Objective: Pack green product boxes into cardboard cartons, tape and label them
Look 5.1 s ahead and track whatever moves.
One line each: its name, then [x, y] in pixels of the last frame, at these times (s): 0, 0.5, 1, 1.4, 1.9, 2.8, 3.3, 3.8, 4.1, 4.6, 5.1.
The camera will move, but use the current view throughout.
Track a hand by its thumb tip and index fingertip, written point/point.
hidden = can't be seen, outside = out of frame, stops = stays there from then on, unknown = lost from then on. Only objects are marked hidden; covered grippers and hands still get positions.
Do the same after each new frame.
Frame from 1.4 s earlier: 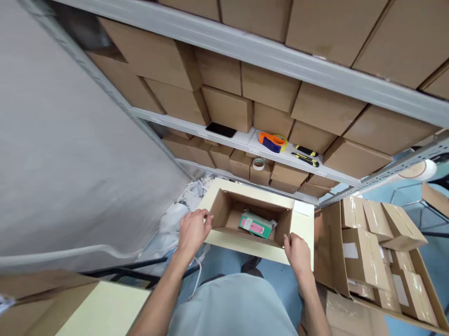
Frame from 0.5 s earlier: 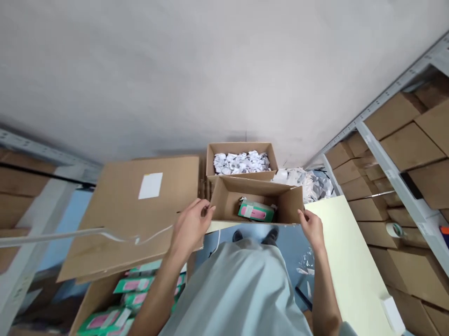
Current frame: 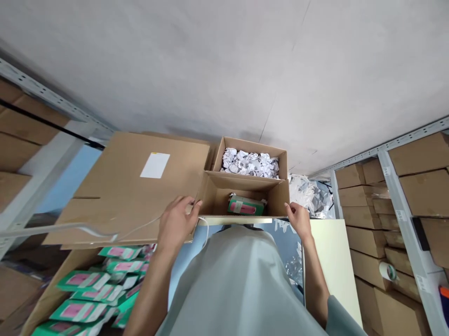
brown cardboard carton: [245, 196] [247, 200] [246, 202] [245, 203] [245, 203] [245, 201] [248, 199] [248, 200] [249, 201] [249, 205] [246, 204]
white packing sheet: hidden hidden hidden hidden [259, 154] [258, 188] [257, 204] [257, 204] [257, 204] [257, 204] hidden
clear bubble wrap piece: hidden hidden hidden hidden hidden hidden hidden hidden [251, 160] [266, 162] [253, 199]
left hand: [200, 201]/[197, 207] [228, 173]/[219, 158] [228, 174]/[224, 166] [228, 174]/[224, 166] [229, 175]/[225, 167] [228, 176]/[224, 168] [229, 176]/[224, 168] [228, 176]/[224, 168] [229, 175]/[225, 168] [237, 178]/[224, 162] [244, 196]/[242, 190]
right hand: [286, 202]/[292, 215] [274, 160]/[275, 163] [244, 164]/[243, 159] [246, 160]/[246, 159] [268, 165]/[268, 166] [266, 210]/[264, 211] [249, 163]/[246, 162] unknown

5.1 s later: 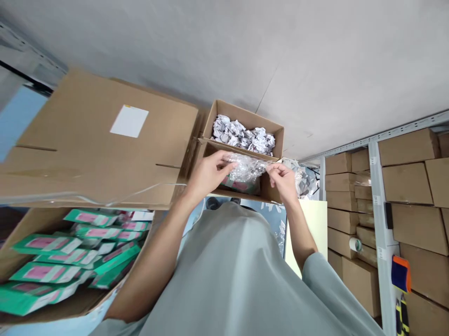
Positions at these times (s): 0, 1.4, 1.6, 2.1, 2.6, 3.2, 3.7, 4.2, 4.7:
brown cardboard carton: [239, 173] [284, 202] [315, 229] [348, 289] [362, 298] [363, 296] [360, 296] [350, 288] [343, 280]
green and pink product box: [240, 185] [256, 201] [283, 220] [317, 256] [330, 273] [337, 282] [337, 282] hidden hidden
white packing sheet: hidden [271, 205] [296, 229] [325, 277] [338, 293] [346, 295] [346, 295] hidden hidden
clear bubble wrap piece: [246, 169] [249, 184] [288, 201] [328, 251] [339, 263] [337, 266] hidden hidden hidden
left hand: [237, 164]/[235, 158] [249, 173]/[245, 178] [295, 192]/[289, 194] [339, 244]/[333, 244] [345, 252]/[342, 247] [339, 261]/[340, 257] [341, 261]/[336, 248] [334, 252]/[336, 238] [332, 256]/[336, 236]
right hand: [266, 166]/[267, 171] [309, 233]/[304, 238] [327, 278]/[317, 280] [343, 329]/[336, 330] outside/[346, 331] [367, 313]/[360, 306] [363, 317]/[350, 303] [346, 306]/[339, 301] unknown

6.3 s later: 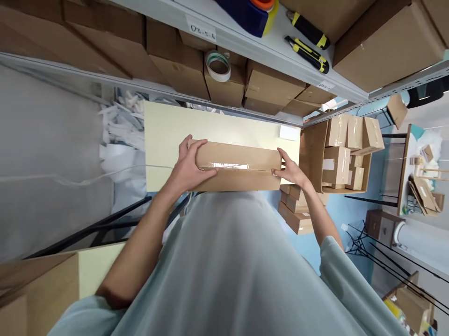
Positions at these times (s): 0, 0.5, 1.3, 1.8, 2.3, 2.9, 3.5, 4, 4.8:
brown cardboard carton: [237, 167] [243, 164] [234, 168] [224, 180] stops
orange and blue tape dispenser: [249, 13] [249, 13] [249, 13] [249, 13] outside [240, 89] [227, 146] [211, 178] [233, 180]
left hand: [217, 169]/[207, 143] [213, 164]/[205, 138] [204, 162]/[202, 137] [218, 112]/[221, 86] [223, 76]/[230, 51] [222, 132]/[224, 123] [205, 201]/[211, 190] [5, 269]/outside [53, 324]/outside
right hand: [271, 171]/[275, 147] [270, 168]/[274, 144] [266, 170]/[272, 145] [257, 107]/[258, 76] [237, 21]/outside [231, 122]/[232, 104] [205, 193]/[204, 172] [176, 225]/[194, 202] [218, 203]/[220, 205]

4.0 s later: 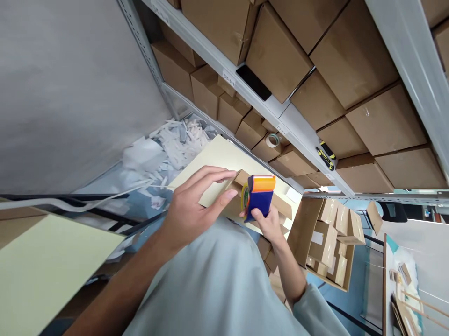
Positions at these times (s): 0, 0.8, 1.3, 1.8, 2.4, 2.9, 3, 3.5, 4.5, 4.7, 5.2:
brown cardboard carton: [260, 201] [260, 201] [260, 201] [260, 201] [260, 201] [260, 201] [260, 201] [252, 193] [253, 196] [253, 196] [262, 199]
orange and blue tape dispenser: [258, 198] [266, 207] [261, 217] [255, 233] [289, 215] [278, 213] [280, 216] [276, 212] [268, 206] stops
left hand: [231, 188]/[237, 176] [237, 214]/[247, 209] [234, 215]/[243, 218] [229, 208]/[229, 215] [228, 182]/[227, 190] [227, 182]/[226, 189] [226, 182]/[225, 189] [228, 182]/[224, 187] [235, 181]/[230, 178] [230, 180]/[226, 174] [237, 184]/[234, 181]
right hand: [250, 210]/[246, 207] [262, 213]/[261, 216] [260, 226]/[260, 228] [253, 249]/[264, 243] [284, 222]/[290, 225] [275, 218]/[279, 221] [278, 221]/[281, 223] [275, 218]/[280, 219] [267, 210]/[272, 214] [267, 211]/[273, 215] [270, 214]/[275, 220]

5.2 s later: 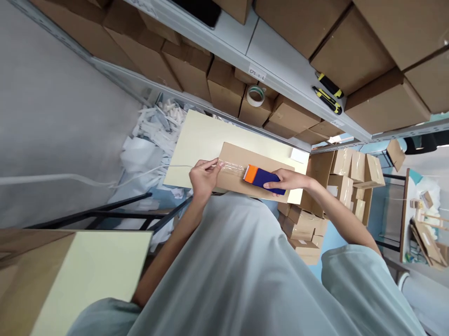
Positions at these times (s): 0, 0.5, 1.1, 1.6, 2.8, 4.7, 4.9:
brown cardboard carton: [254, 173] [256, 173] [256, 174] [256, 174] [261, 182] [257, 175] [259, 175]
orange and blue tape dispenser: [265, 179] [310, 193] [322, 194] [312, 193] [286, 72] [282, 62] [282, 62]
left hand: [222, 163]/[219, 159] [221, 164]/[216, 160] [226, 165]/[222, 162] [228, 166]/[223, 160] [289, 106]/[295, 84] unknown
right hand: [263, 190]/[273, 192] [318, 201]/[323, 206] [332, 202]/[334, 204] [310, 197]/[319, 200] [290, 90]/[291, 83] [297, 177]/[291, 170] [299, 176]/[295, 171]

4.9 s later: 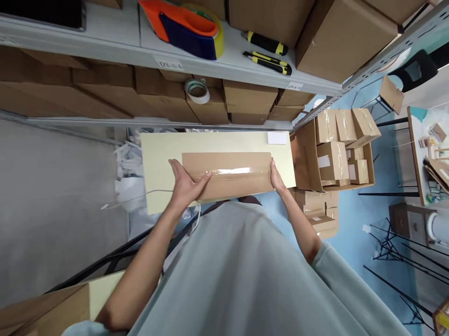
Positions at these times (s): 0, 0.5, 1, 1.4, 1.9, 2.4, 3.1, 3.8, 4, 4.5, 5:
brown cardboard carton: [227, 175] [226, 178] [227, 175] [227, 175] [216, 171] [211, 155] [212, 159] [213, 158] [213, 159] [213, 154] [209, 146]
right hand: [273, 161]/[272, 156] [235, 157]/[242, 142] [261, 153]/[270, 144] [269, 151]/[267, 149] [265, 153]/[253, 153] [248, 168]/[254, 157] [244, 173]/[248, 167] [253, 168]/[254, 162] [246, 177]/[249, 167] [257, 153]/[265, 137] [251, 143]/[257, 135]

